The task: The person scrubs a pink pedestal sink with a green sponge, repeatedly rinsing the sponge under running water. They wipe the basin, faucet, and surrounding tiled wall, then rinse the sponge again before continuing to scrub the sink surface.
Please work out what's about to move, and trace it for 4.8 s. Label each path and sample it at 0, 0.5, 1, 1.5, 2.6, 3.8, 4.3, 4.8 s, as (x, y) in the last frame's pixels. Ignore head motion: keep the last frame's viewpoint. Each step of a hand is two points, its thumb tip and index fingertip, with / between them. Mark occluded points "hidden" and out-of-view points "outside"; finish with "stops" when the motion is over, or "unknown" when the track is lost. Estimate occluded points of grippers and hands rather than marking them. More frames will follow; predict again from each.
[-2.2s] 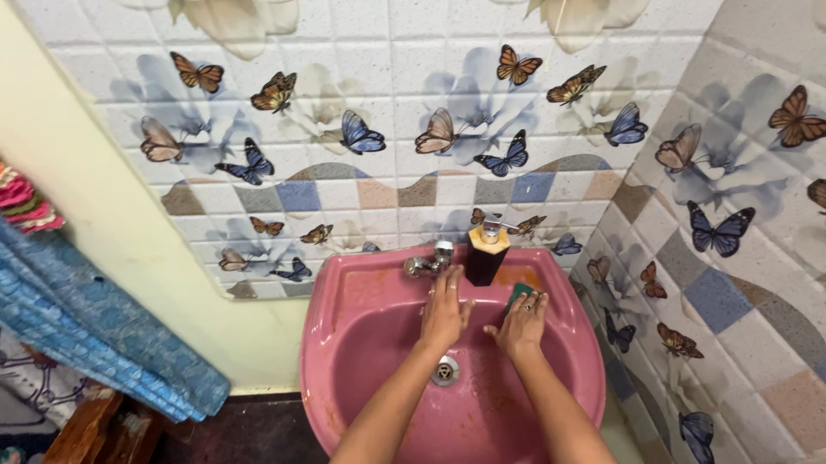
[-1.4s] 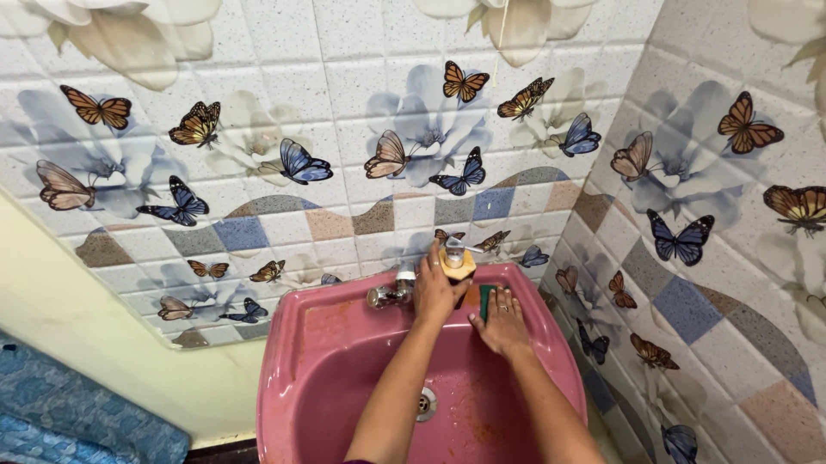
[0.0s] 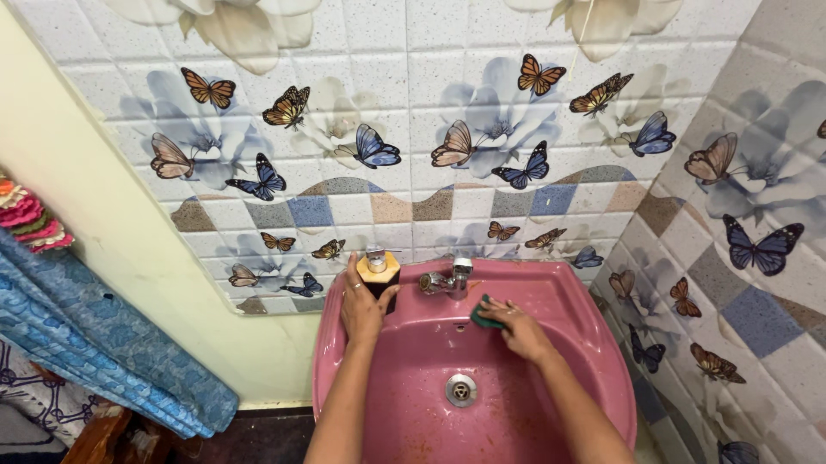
green scrub sponge: (487, 316) (478, 291) (515, 312) (525, 270) (570, 318) (534, 420) (556, 440) outside
left hand: (400, 287)/(352, 255) (374, 326)/(328, 295) (373, 321)/(338, 294) (372, 320)/(337, 292) (379, 338)/(351, 298) (364, 412)/(351, 388) (381, 440)/(367, 413) (378, 441)/(367, 413)
right hand: (505, 330)/(478, 312) (468, 311)/(481, 281) (518, 323)/(520, 313) (541, 285)/(531, 273) (560, 335)/(569, 318) (542, 435)/(547, 436) (550, 433)/(552, 418) outside

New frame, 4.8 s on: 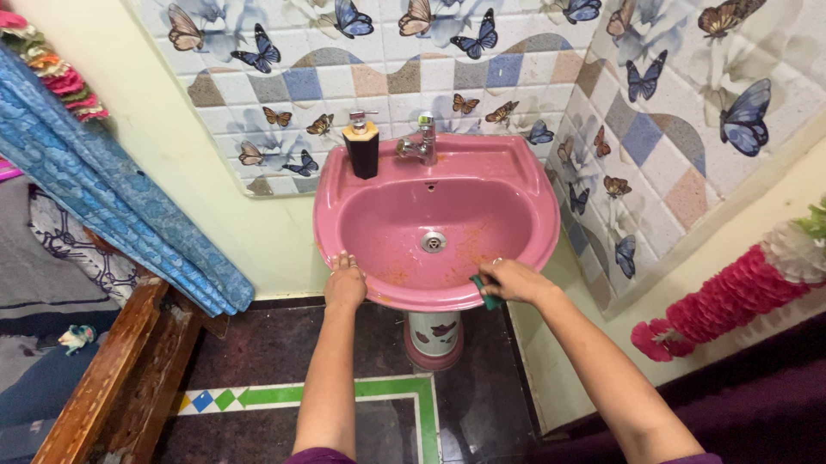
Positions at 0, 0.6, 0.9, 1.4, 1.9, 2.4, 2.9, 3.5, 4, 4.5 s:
green scrub sponge: (487, 290) (417, 297) (379, 287) (353, 264) (332, 232) (329, 196) (338, 178) (334, 163) (350, 187) (374, 187)
left hand: (359, 272)/(350, 255) (345, 260)/(345, 259) (333, 267)/(344, 248) (323, 255)/(325, 246) (314, 246)/(322, 244) (320, 240)/(321, 233) (328, 242)/(320, 223) (343, 226)/(323, 228) (343, 224)/(328, 230) (346, 220)/(305, 203)
right hand: (480, 292)/(484, 280) (408, 302)/(423, 292) (371, 291)/(389, 281) (344, 265)/(365, 254) (320, 242)/(341, 213) (316, 207)/(333, 177) (327, 191)/(334, 168) (327, 163)/(345, 146) (349, 192)/(351, 179) (376, 212)/(376, 179)

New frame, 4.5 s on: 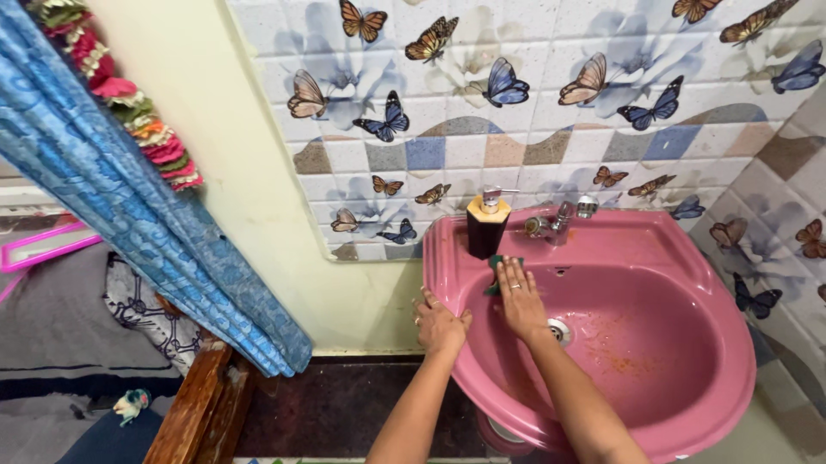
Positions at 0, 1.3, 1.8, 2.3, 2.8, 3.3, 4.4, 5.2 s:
green scrub sponge: (499, 271) (586, 271) (561, 262) (555, 270) (545, 275) (544, 273) (552, 272) (559, 274)
left hand: (470, 314)/(420, 288) (511, 299)/(525, 264) (527, 234)/(532, 216) (543, 225)/(528, 227) (532, 217)/(521, 231) (553, 228)/(530, 213) (549, 223)/(526, 228) (544, 217)/(517, 225)
right hand: (500, 301)/(503, 262) (596, 278)/(589, 269) (571, 245)/(551, 245) (544, 256)/(537, 268) (542, 288)/(531, 261) (540, 275)/(540, 272) (538, 270)/(537, 257) (547, 264)/(548, 260)

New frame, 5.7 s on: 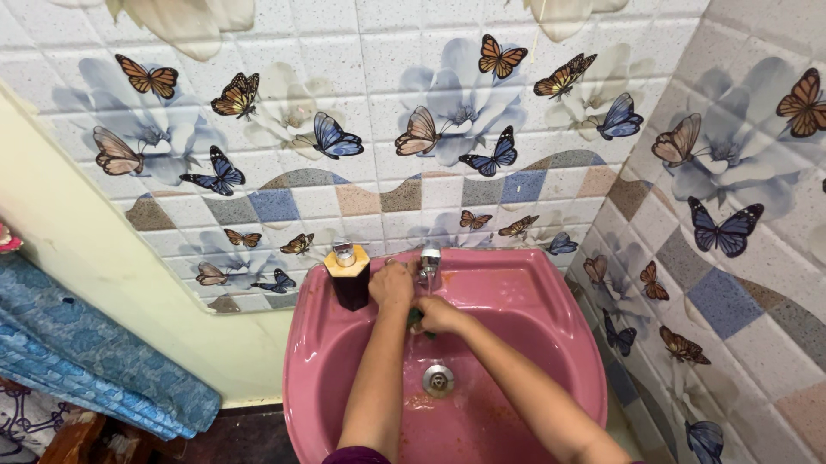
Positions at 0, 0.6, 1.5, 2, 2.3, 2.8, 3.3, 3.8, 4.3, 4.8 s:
green scrub sponge: (414, 317) (416, 308) (412, 315) (427, 313) (431, 307) (451, 299) (468, 293) (446, 248) (481, 254) (486, 255)
left hand: (415, 259)/(396, 272) (415, 260)/(399, 272) (417, 259)/(397, 270) (416, 286)/(408, 266) (418, 276)/(399, 274) (416, 284)/(405, 261) (416, 274)/(396, 260) stops
right hand: (411, 333)/(406, 314) (408, 308)/(418, 302) (414, 318)/(412, 313) (437, 309)/(418, 306) (440, 301)/(427, 291) (428, 295)/(437, 302) (469, 289)/(466, 280) (456, 256)/(447, 242) (483, 270)/(471, 253) (489, 265)/(485, 254)

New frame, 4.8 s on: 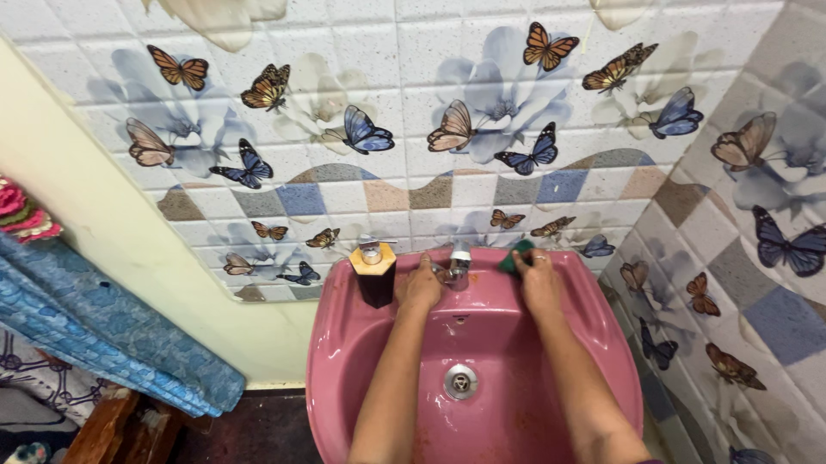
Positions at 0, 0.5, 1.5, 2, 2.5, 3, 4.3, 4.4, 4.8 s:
green scrub sponge: (516, 255) (560, 253) (587, 284) (595, 313) (601, 330) (592, 307) (579, 266) (584, 273) (606, 301)
left hand: (445, 272)/(424, 253) (443, 273)/(421, 254) (429, 297)/(411, 269) (360, 357)/(342, 328) (365, 367)/(351, 320) stops
right hand: (519, 266)/(515, 254) (560, 265)/(570, 244) (584, 292)/(596, 295) (586, 325)/(609, 319) (611, 320)/(617, 313) (600, 304)/(612, 293) (569, 265)/(582, 270) (573, 272)/(585, 275) (588, 309)/(610, 305)

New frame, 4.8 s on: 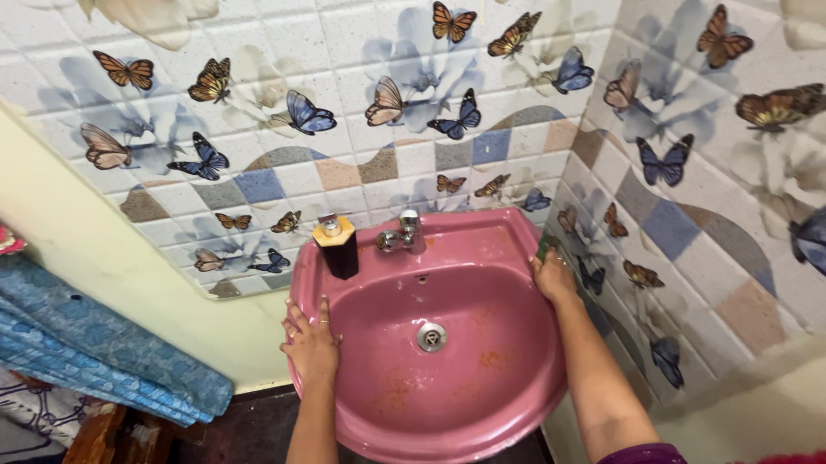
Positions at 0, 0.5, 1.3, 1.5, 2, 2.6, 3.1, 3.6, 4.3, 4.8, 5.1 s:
green scrub sponge: (546, 247) (552, 288) (536, 352) (543, 346) (550, 295) (535, 287) (549, 344) (510, 400) (459, 433) (427, 433) (396, 429)
left hand: (339, 336)/(322, 296) (327, 340)/(318, 306) (348, 369)/(322, 343) (353, 372)/(325, 347) (349, 376)/(315, 352) (346, 378)/(315, 353) (351, 378)/(317, 350) (356, 374)/(328, 346) stops
right hand: (531, 257)/(551, 251) (539, 302)/(562, 277) (522, 369)/(549, 340) (529, 361)/(556, 332) (545, 312)/(559, 279) (541, 306)/(535, 273) (553, 361)/(548, 331) (520, 420)/(510, 384) (457, 442)/(462, 409) (420, 437)/(441, 416) (389, 434)/(416, 416)

